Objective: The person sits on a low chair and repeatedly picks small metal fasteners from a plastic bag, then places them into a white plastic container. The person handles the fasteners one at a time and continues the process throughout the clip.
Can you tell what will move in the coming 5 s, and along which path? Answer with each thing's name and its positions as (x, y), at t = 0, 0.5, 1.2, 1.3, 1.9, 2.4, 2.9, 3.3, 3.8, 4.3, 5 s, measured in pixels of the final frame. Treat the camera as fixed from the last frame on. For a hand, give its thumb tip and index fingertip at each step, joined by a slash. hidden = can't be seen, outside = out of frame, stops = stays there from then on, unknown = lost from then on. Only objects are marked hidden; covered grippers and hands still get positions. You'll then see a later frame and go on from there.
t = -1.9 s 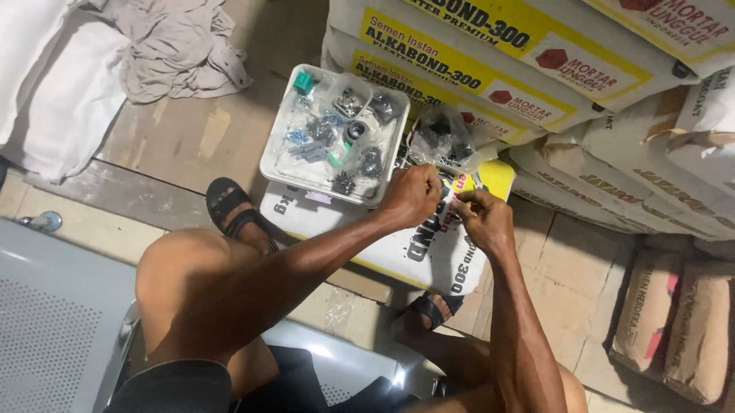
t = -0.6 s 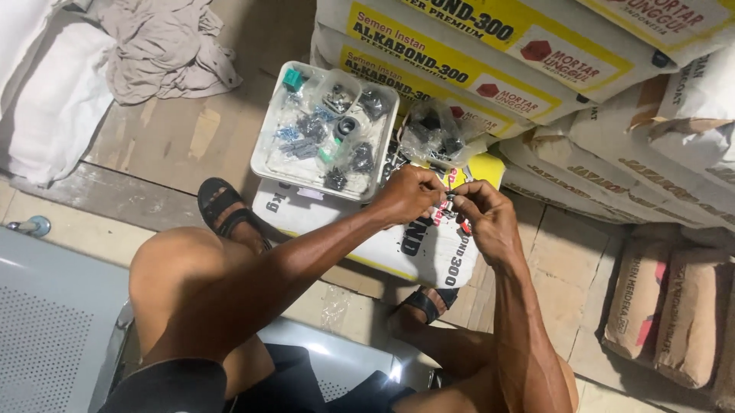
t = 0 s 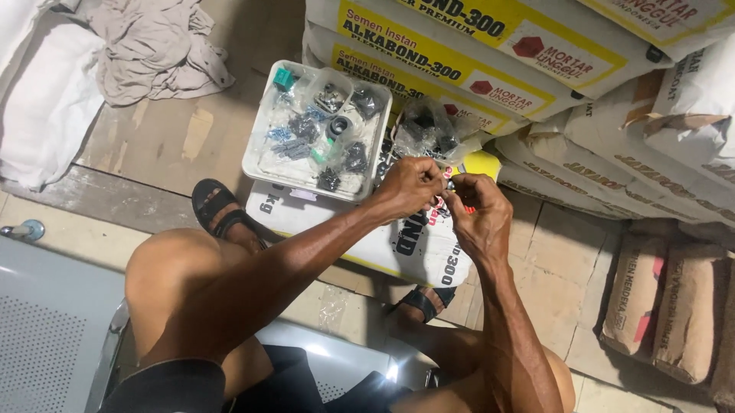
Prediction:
small silver screw: (449, 185) (454, 202) (460, 225) (446, 214) hidden hidden hidden hidden hidden hidden hidden
left hand: (442, 185)/(443, 183) (441, 198)/(437, 198) (428, 193)/(424, 198) (423, 202)/(420, 209) (422, 170)/(429, 169) (421, 176)/(425, 177) (419, 178)/(423, 179) (419, 193)/(422, 193) (430, 188)/(432, 191) (436, 193)/(431, 197) (411, 200)/(408, 204)
right hand: (446, 192)/(455, 182) (441, 207)/(447, 210) (463, 231)/(468, 228) (452, 220)/(459, 214) (434, 207)/(433, 204) (427, 207)/(427, 202) (416, 204)/(412, 206) (433, 196)/(431, 195) (438, 197)/(441, 189) (439, 209)/(442, 208) (436, 212)/(434, 211)

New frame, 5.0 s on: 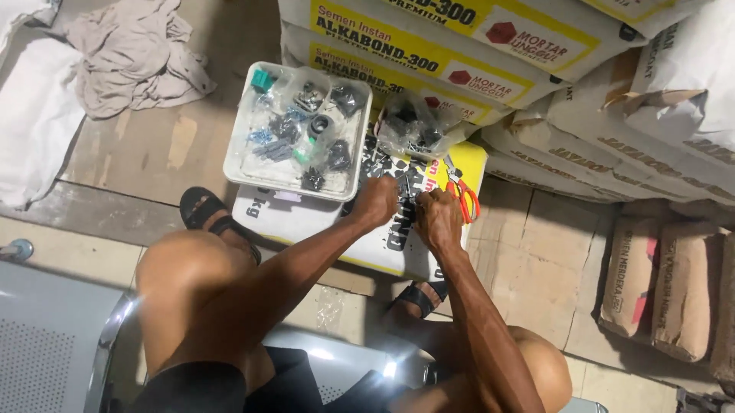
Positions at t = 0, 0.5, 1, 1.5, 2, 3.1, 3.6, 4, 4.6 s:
small silver screw: hidden hidden (427, 189) (428, 188) (415, 207) (429, 191) (440, 204) (424, 199) hidden
left hand: (395, 198)/(393, 203) (418, 190)/(420, 193) (430, 186)/(427, 187) (428, 178)/(427, 175) (421, 199)/(413, 201) (425, 199)/(427, 189) (432, 207)/(430, 207) (394, 214)/(401, 201) (382, 176)/(386, 174)
right hand: (421, 209)/(418, 207) (403, 207)/(405, 195) (429, 197)/(425, 198) (426, 195)/(423, 195) (417, 207)/(416, 209) (435, 195)/(431, 193) (453, 202)/(455, 203) (428, 204)/(428, 195) (386, 212)/(386, 202)

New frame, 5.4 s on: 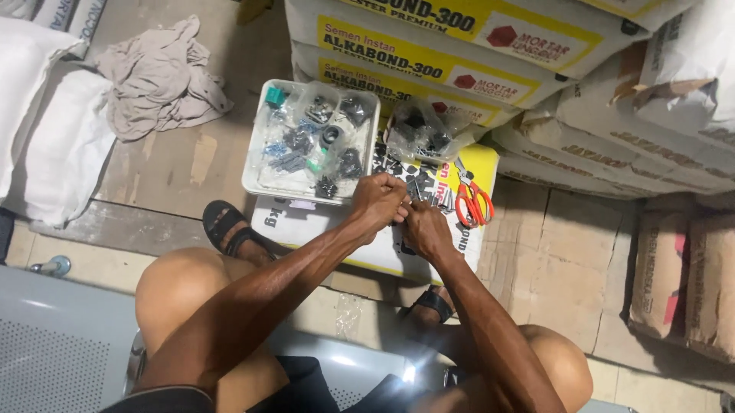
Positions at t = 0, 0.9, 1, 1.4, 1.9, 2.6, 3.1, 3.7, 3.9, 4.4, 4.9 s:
small silver screw: hidden hidden hidden hidden (440, 196) (453, 207) hidden hidden hidden hidden hidden
left hand: (401, 189)/(406, 188) (428, 189)/(425, 189) (423, 190)/(421, 192) (429, 201)/(425, 204) (433, 192)/(438, 187) (419, 186)/(423, 181) (407, 205)/(411, 205) (410, 162)/(419, 158) (416, 168)/(426, 167) (423, 181)/(431, 180) (443, 185)/(440, 189)
right hand: (407, 222)/(406, 220) (433, 195)/(432, 188) (430, 194)/(430, 189) (437, 211)/(439, 207) (446, 201)/(444, 196) (458, 209)/(458, 210) (432, 221)/(431, 208) (406, 197)/(408, 191) (397, 193)/(403, 185) (418, 201)/(417, 194) (450, 192)/(448, 182)

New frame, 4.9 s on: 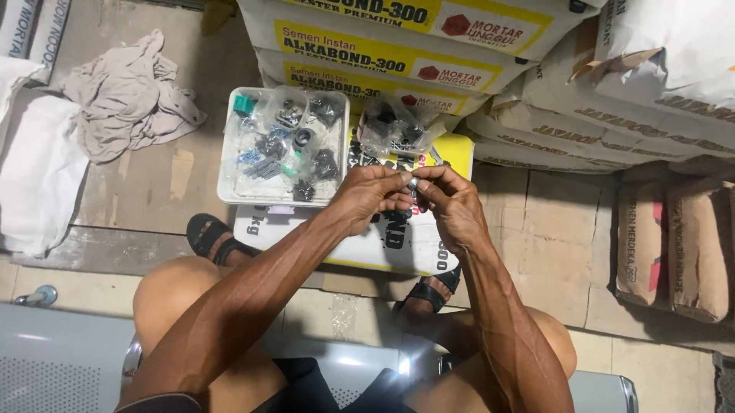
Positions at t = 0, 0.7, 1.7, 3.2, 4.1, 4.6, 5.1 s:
small silver screw: hidden hidden hidden hidden (413, 172) (415, 172) (413, 190)
left hand: (408, 176)/(408, 181) (408, 168)/(408, 173) (397, 178)/(400, 184) (366, 163)/(375, 159) (408, 168)/(407, 172) (410, 168)/(410, 174) (408, 187)/(407, 191)
right hand: (416, 183)/(414, 173) (411, 181)/(416, 172) (408, 191)/(413, 187) (378, 197)/(379, 193) (417, 176)/(421, 165) (415, 176)/(416, 170) (411, 194)/(418, 195)

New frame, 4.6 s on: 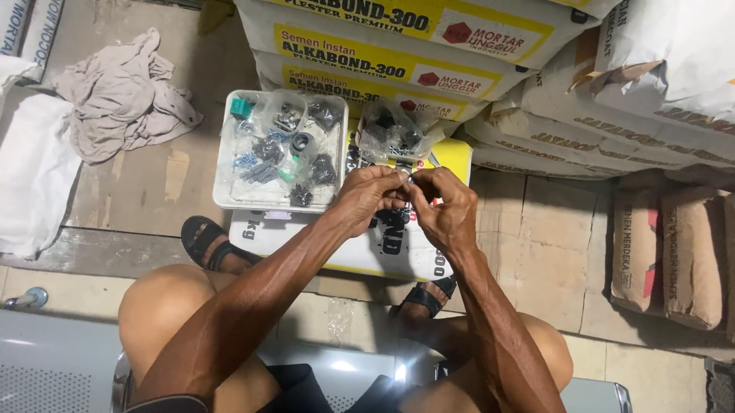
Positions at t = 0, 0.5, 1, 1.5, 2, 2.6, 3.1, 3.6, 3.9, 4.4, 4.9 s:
small silver screw: (410, 179) (409, 197) (424, 209) hidden hidden hidden hidden hidden hidden hidden hidden
small silver screw: hidden hidden hidden hidden hidden (394, 193) (416, 178) (417, 196) (414, 201) (416, 197) (417, 193)
left hand: (405, 175)/(405, 180) (404, 193)/(403, 196) (393, 211)/(393, 218) (381, 200)/(383, 198) (389, 160)/(391, 163) (386, 183)/(385, 183) (414, 191)/(418, 191) (408, 194)/(413, 197) (407, 190)/(406, 194) (407, 197)/(408, 199) (412, 194)/(416, 189)
right hand: (410, 183)/(412, 176) (406, 200)/(413, 202) (431, 217)/(434, 208) (413, 218)/(408, 213) (370, 206)/(372, 196) (396, 199)/(392, 186) (426, 191)/(422, 180) (415, 202)/(423, 192) (414, 203)/(418, 199) (413, 206)/(416, 204) (421, 200)/(423, 193)

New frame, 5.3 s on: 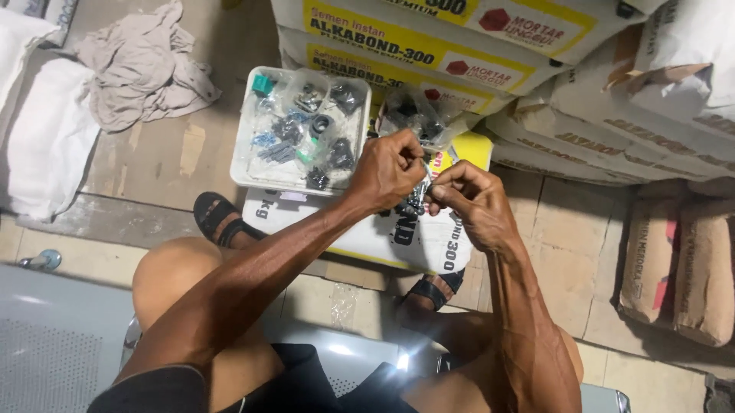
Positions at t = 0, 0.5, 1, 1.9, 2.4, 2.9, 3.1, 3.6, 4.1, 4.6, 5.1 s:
left hand: (418, 164)/(419, 158) (414, 168)/(416, 161) (410, 177)/(413, 173) (409, 172)/(411, 174) (431, 173)/(436, 170) (429, 168)/(429, 168) (431, 169)/(430, 171) (426, 169)/(427, 173) (413, 162)/(418, 162) (387, 141)/(391, 144) (406, 169)/(413, 172)
right hand: (431, 190)/(432, 184) (395, 207)/(397, 211) (417, 177)/(415, 168) (442, 197)/(439, 192) (448, 174)/(449, 165) (438, 173)/(438, 164) (435, 178)/(440, 169) (435, 185)/(438, 176) (436, 213)/(438, 205) (401, 200)/(401, 202) (424, 179)/(426, 168)

